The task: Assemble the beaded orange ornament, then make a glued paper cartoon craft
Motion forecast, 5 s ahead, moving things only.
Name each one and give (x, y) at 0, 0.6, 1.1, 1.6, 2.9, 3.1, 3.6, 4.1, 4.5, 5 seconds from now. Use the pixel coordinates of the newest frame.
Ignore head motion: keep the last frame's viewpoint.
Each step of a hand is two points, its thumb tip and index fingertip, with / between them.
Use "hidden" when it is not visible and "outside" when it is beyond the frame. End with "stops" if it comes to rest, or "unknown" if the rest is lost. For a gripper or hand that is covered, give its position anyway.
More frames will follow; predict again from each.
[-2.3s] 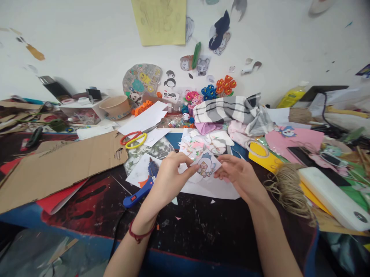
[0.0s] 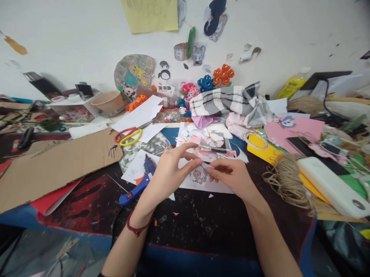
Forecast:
cartoon paper cutout: (201, 172) (214, 149) (215, 149) (216, 148) (220, 144) (219, 144) (213, 139) (174, 143) (174, 142) (170, 143)
blue hot glue gun: (142, 183) (142, 183) (142, 183) (142, 183) (142, 183) (142, 183) (147, 181) (145, 183) (152, 187) (161, 196)
small white paper sheet: (136, 168) (136, 168) (136, 168) (136, 168) (136, 168) (136, 168) (136, 168) (153, 167) (166, 172) (177, 176)
left hand: (200, 159)/(200, 149) (212, 138)/(207, 150) (212, 136)/(209, 149) (212, 138)/(205, 140) (218, 146)/(218, 150) (214, 146)/(215, 149) (143, 192)/(136, 180) (138, 191)/(137, 175) (141, 199)/(146, 181) (146, 207)/(151, 185)
right hand: (205, 170)/(207, 173) (222, 146)/(220, 152) (217, 147)/(217, 152) (222, 145)/(221, 153) (226, 144)/(224, 129) (225, 142)/(224, 129) (216, 141)/(215, 129) (175, 141)/(174, 134) (178, 144)/(180, 134) (175, 149)/(176, 136)

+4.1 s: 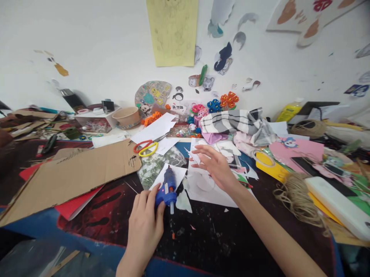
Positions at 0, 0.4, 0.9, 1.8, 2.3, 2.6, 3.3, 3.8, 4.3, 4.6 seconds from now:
cartoon paper cutout: (197, 156) (195, 155) (192, 156) (192, 156) (191, 156) (192, 156) (191, 157) (192, 156) (204, 150) (210, 148)
blue hot glue gun: (167, 192) (175, 196) (183, 206) (184, 203) (183, 204) (183, 204) (186, 205) (183, 205) (162, 186) (182, 193)
small white paper sheet: (172, 177) (185, 183) (196, 188) (197, 185) (197, 185) (197, 184) (199, 185) (196, 184) (181, 191) (197, 199)
left hand: (160, 200)/(160, 184) (164, 207)/(171, 190) (168, 215)/(175, 194) (171, 214)/(176, 194) (170, 215)/(176, 196) (170, 213)/(175, 196) (173, 214)/(178, 193) (171, 214)/(176, 193) (154, 197)/(154, 180) (172, 203)/(174, 185)
right hand: (199, 155)/(196, 149) (199, 157)/(200, 149) (197, 162)/(198, 151) (196, 164)/(196, 152) (196, 164)/(197, 152) (196, 163)/(197, 151) (196, 162)/(197, 151) (198, 161)/(199, 150) (210, 149)/(207, 144) (218, 144)/(213, 143)

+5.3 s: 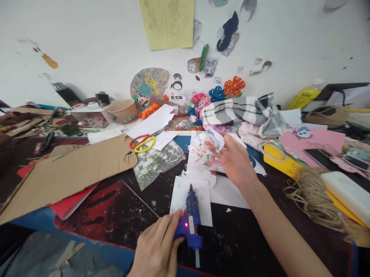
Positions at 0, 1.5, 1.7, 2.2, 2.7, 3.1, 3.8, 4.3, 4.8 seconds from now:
cartoon paper cutout: (214, 139) (208, 149) (205, 144) (228, 159) (235, 200) (234, 200) (234, 197) (237, 198) (233, 179)
blue hot glue gun: (190, 221) (156, 182) stops
small white paper sheet: (195, 199) (153, 161) stops
left hand: (176, 234)/(183, 213) (212, 150)/(208, 149) (209, 149)/(206, 149) (218, 173)/(225, 169) (239, 211)/(235, 191) (237, 218)/(233, 192) (235, 209)/(233, 187) (241, 208)/(241, 191) (236, 185)/(232, 188)
right hand: (226, 135)/(220, 134) (221, 140)/(205, 142) (214, 150)/(208, 148) (237, 156)/(233, 148) (260, 209)/(233, 192) (261, 213)/(232, 193) (279, 207)/(257, 189) (265, 204)/(273, 225) (270, 182)/(271, 192)

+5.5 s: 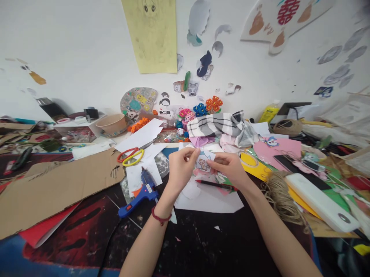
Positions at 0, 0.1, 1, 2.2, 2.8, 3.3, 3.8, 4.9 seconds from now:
left hand: (200, 149)/(200, 157) (199, 148)/(199, 160) (204, 154)/(203, 165) (206, 157)/(205, 162) (211, 170)/(204, 166) (209, 164)/(201, 167) (213, 168)/(200, 166) (206, 161)/(205, 160)

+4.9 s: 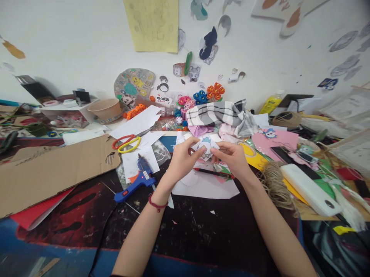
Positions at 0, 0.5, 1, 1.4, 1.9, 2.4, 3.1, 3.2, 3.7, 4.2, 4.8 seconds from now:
cartoon paper cutout: (206, 148) (205, 148) (205, 148) (204, 148) (209, 143) (206, 151) (204, 154) (204, 154) (203, 152) (204, 146) (213, 137)
left hand: (206, 148)/(205, 147) (203, 146)/(204, 147) (202, 146)/(203, 147) (200, 145)/(203, 146) (187, 140)/(196, 136) (204, 146)/(202, 152) (202, 143)/(202, 149) (204, 145)/(203, 150) (202, 144)/(201, 151) (198, 142)/(199, 148) (207, 136)/(203, 140)
right hand: (211, 150)/(209, 149) (209, 154)/(208, 155) (208, 156)/(207, 156) (207, 156)/(206, 157) (213, 148)/(216, 156) (209, 152)/(209, 153) (206, 157)/(207, 161) (206, 158)/(207, 161) (208, 155)/(208, 159) (212, 148)/(210, 154) (218, 142)/(216, 148)

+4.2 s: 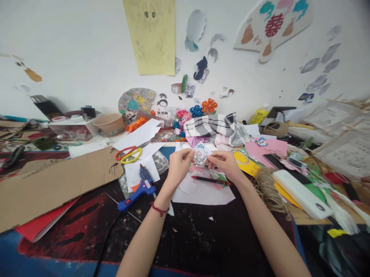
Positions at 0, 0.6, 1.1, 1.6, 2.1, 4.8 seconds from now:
cartoon paper cutout: (200, 155) (208, 146) (206, 153) (205, 156) (202, 158) (205, 149)
left hand: (195, 152)/(195, 157) (202, 145)/(199, 149) (203, 152)/(200, 154) (203, 153)/(201, 154) (200, 154)/(199, 154) unknown
right hand: (207, 156)/(206, 162) (212, 151)/(211, 156) (208, 156)/(211, 162) (207, 156)/(209, 163) (206, 158)/(206, 161) (212, 147)/(210, 155)

